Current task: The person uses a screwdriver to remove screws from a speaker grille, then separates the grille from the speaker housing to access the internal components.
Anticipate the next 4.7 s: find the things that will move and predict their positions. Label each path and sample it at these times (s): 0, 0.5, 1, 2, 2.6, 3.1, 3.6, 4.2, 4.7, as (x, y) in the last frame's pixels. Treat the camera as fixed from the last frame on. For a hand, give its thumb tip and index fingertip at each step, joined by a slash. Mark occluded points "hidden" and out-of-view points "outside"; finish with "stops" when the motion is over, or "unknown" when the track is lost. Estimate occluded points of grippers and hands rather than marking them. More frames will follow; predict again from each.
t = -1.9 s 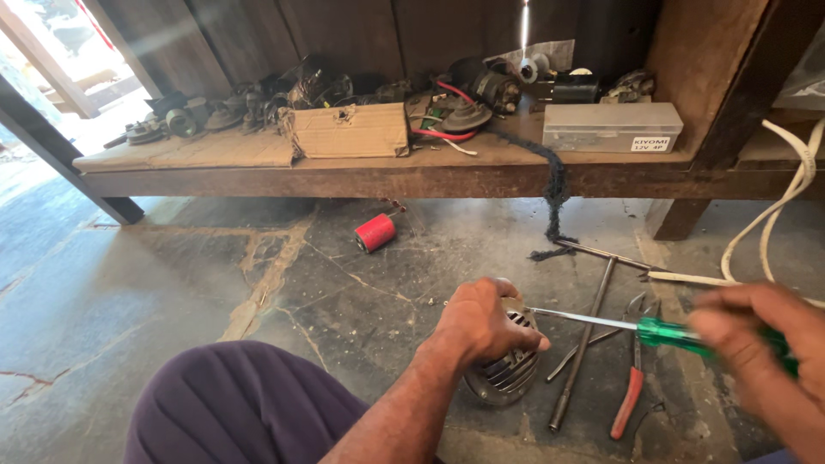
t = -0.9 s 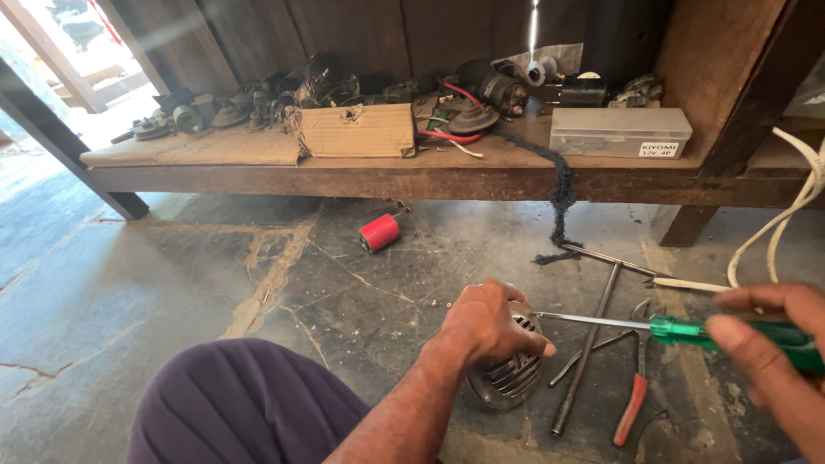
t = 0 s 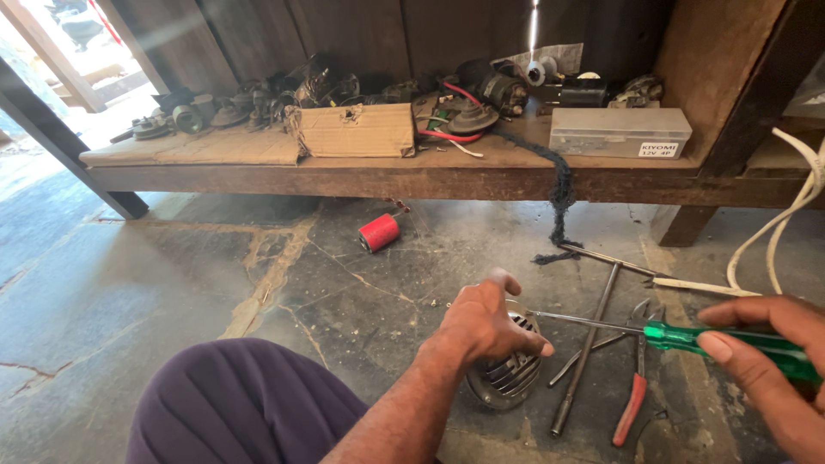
green-handled screwdriver: (675, 338) (678, 337) (675, 337) (670, 334) (669, 345) (671, 344) (668, 355) (665, 358) (670, 362)
left hand: (545, 354)/(514, 298) (544, 355)/(520, 305) (545, 353)/(519, 308) (533, 344)/(491, 306) (536, 342)/(506, 318) stops
right hand: (707, 342)/(716, 319) (709, 344)/(713, 320) (707, 344)/(710, 319) (701, 339)/(715, 318) (702, 341)/(714, 327) (707, 335)/(718, 332) (694, 362)/(698, 348) (697, 346)/(707, 342) (681, 392)/(682, 354)

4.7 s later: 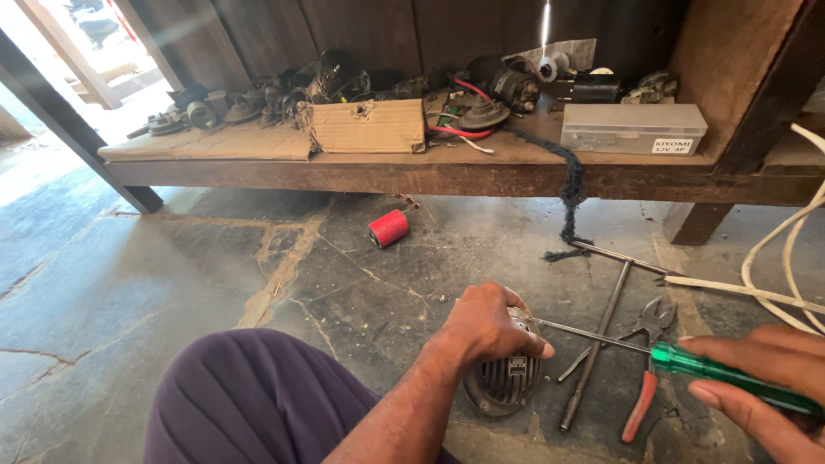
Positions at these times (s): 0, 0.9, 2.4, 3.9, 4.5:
green-handled screwdriver: (681, 361) (686, 335) (687, 336) (680, 339) (678, 338)
round chrome grille: (505, 369) (509, 373) (505, 368) (506, 366) (489, 381)
left hand: (544, 355)/(517, 313) (549, 357)/(521, 315) (546, 352)/(515, 307) (548, 349)/(516, 305) (527, 375)/(504, 337)
right hand: (692, 391)/(693, 353) (719, 335)/(742, 315) (715, 354)/(727, 311) (731, 327)/(731, 310) (721, 340)/(734, 322)

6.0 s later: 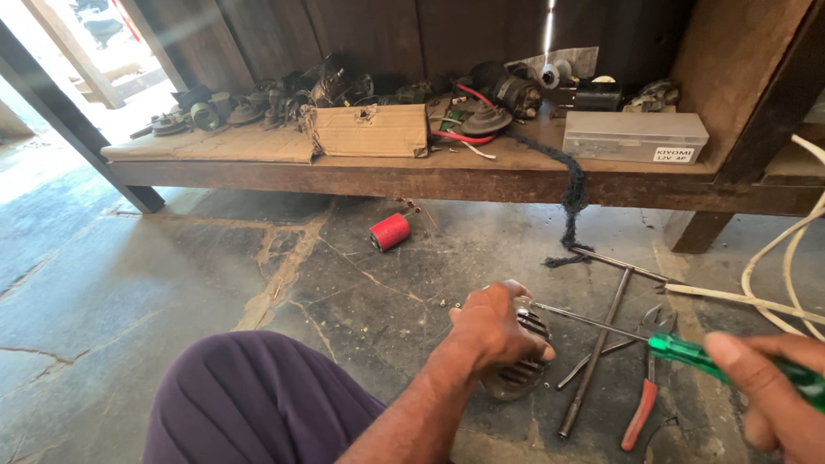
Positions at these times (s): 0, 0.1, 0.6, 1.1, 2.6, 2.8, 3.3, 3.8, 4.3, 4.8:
green-handled screwdriver: (681, 352) (679, 351) (674, 352) (685, 356) (643, 369) (687, 391) (679, 398) (685, 395) (687, 397) (688, 409)
left hand: (551, 352)/(525, 301) (549, 358)/(527, 301) (543, 353)/(523, 300) (547, 354)/(526, 300) (553, 364)/(540, 312) (555, 362)/(540, 314) (564, 358)/(531, 315) stops
right hand: (712, 352)/(732, 362) (712, 361)/(728, 363) (700, 384)/(693, 345) (715, 378)/(721, 356) (688, 421)/(658, 370) (683, 387)/(663, 355) (691, 396)/(671, 385) (692, 401)/(671, 377) (691, 413)/(667, 378) (693, 431)/(665, 383)

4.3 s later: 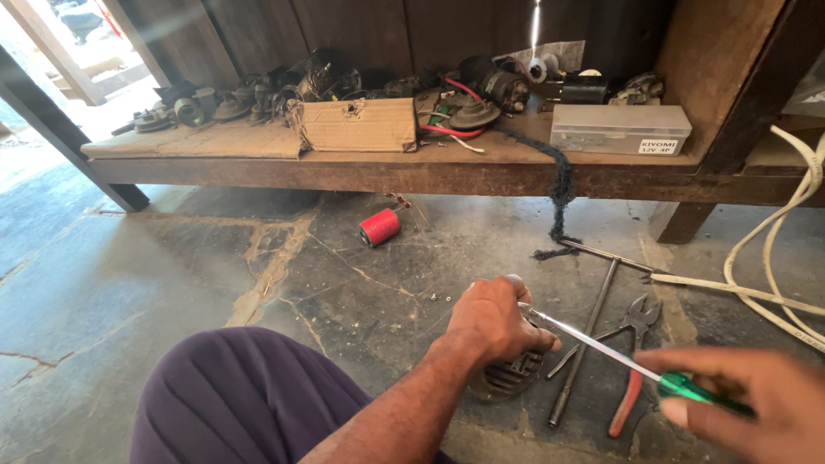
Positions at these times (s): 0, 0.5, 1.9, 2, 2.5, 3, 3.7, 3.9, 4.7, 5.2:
green-handled screwdriver: (673, 384) (674, 396) (669, 346) (674, 314) (655, 296) (615, 269) (635, 295) (633, 286) (642, 290) (628, 283)
round chrome grille: (512, 367) (511, 367) (514, 364) (514, 362) (508, 353) (500, 346) (521, 387) (521, 388) (522, 381) (522, 380)
left hand: (555, 350)/(519, 309) (556, 351)/(519, 306) (553, 333)/(509, 297) (551, 329)/(505, 298) (542, 325)/(496, 293) (533, 317)/(493, 297) (560, 359)/(534, 352) (563, 362)/(528, 353) (560, 351)/(526, 336) (560, 354)/(528, 339)
right hand: (677, 400)/(653, 366) (678, 417)/(652, 372) (693, 365)/(691, 318) (710, 323)/(717, 283) (681, 300)/(677, 289) (632, 268)/(633, 258) (640, 261)/(661, 240) (646, 265)/(672, 215) (653, 260)/(673, 262) (654, 265)/(674, 222)

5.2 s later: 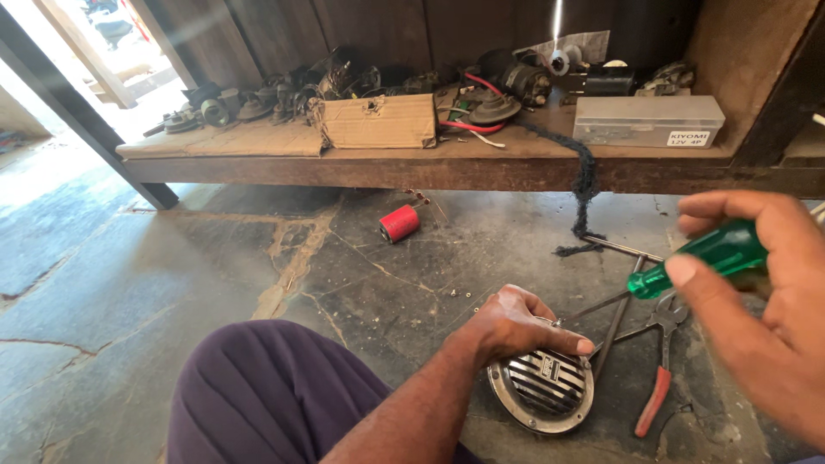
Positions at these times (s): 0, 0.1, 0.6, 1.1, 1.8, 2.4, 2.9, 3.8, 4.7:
green-handled screwdriver: (655, 280) (659, 279) (675, 285) (667, 288) (669, 290) (704, 273) (700, 267) (621, 348) (644, 374)
round chrome grille: (543, 378) (542, 379) (543, 379) (542, 379) (541, 379) (529, 355) (514, 345) stops
left hand: (582, 351)/(549, 337) (584, 352)/(554, 343) (585, 354)/(556, 340) (586, 354)/(554, 333) (587, 351)/(551, 333) (556, 324)/(540, 314) (539, 317)/(531, 312) (533, 276)/(522, 292) (503, 241)/(518, 280)
right hand: (683, 261)/(705, 217) (683, 254)/(703, 224) (692, 268)/(711, 236) (681, 269)/(718, 233) (686, 269)/(725, 234) (735, 241)/(776, 216) (738, 237)/(774, 216) (619, 374)/(633, 338) (506, 407)/(510, 278)

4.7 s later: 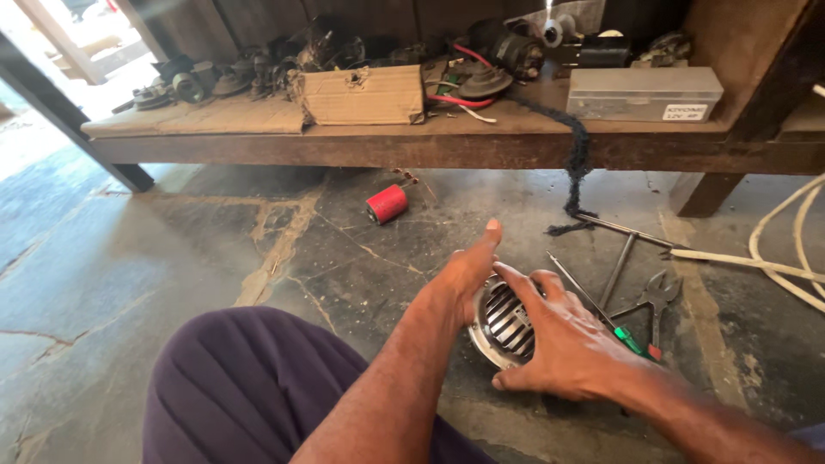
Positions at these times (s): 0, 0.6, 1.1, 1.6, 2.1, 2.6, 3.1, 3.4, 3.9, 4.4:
round chrome grille: (508, 322) (618, 255) (618, 297) (617, 297) (659, 304) stops
dark round diaphragm disc: hidden (515, 326) (535, 323) (431, 271) (400, 291) stops
tan gasket ring: hidden hidden hidden (513, 325) (513, 325) (516, 324) (519, 319) (525, 314) (526, 281) (522, 311)
left hand: (493, 221)/(508, 260) (525, 296)/(508, 271) (531, 340)/(514, 281) (451, 269)/(410, 254) (469, 263)/(447, 254) (487, 290)/(483, 277) (492, 293)/(484, 272) (490, 285)/(487, 260) (482, 231)/(471, 237) (512, 292)/(470, 265)
right hand: (497, 387)/(500, 258) (563, 282)/(650, 214) (569, 326)/(643, 260) (586, 278)/(649, 247) (539, 313)/(557, 299) (546, 317)/(559, 300) (557, 312)/(567, 296) (557, 305)/(569, 286) (563, 280)/(565, 277) (565, 273)/(563, 260)

